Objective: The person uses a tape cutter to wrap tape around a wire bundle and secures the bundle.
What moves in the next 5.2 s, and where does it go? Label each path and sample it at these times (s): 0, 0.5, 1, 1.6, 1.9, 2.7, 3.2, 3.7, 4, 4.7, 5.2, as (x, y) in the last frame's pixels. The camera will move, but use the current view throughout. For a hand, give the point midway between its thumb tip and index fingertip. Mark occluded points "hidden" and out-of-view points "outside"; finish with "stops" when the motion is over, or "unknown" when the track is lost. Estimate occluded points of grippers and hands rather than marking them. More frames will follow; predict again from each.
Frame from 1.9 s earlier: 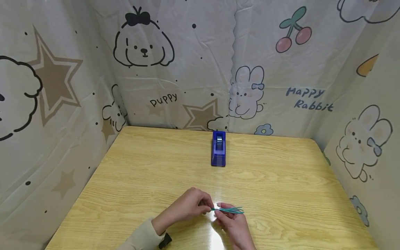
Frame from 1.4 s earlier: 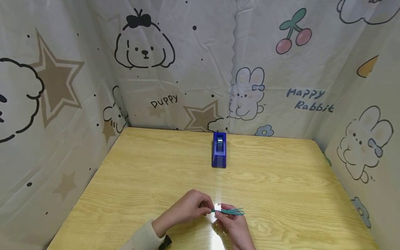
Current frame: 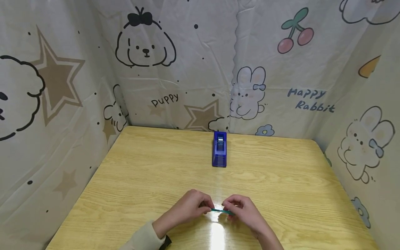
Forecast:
right hand: (222, 202) (221, 209) (220, 211) (219, 213) (219, 210) (221, 210) (221, 210) (222, 208) (225, 207) (227, 209) (229, 206)

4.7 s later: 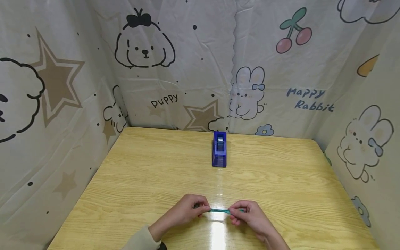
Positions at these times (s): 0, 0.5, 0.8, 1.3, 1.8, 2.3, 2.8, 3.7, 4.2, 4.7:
left hand: (209, 208) (206, 206) (207, 206) (208, 206) (208, 206) (208, 204) (208, 202) stops

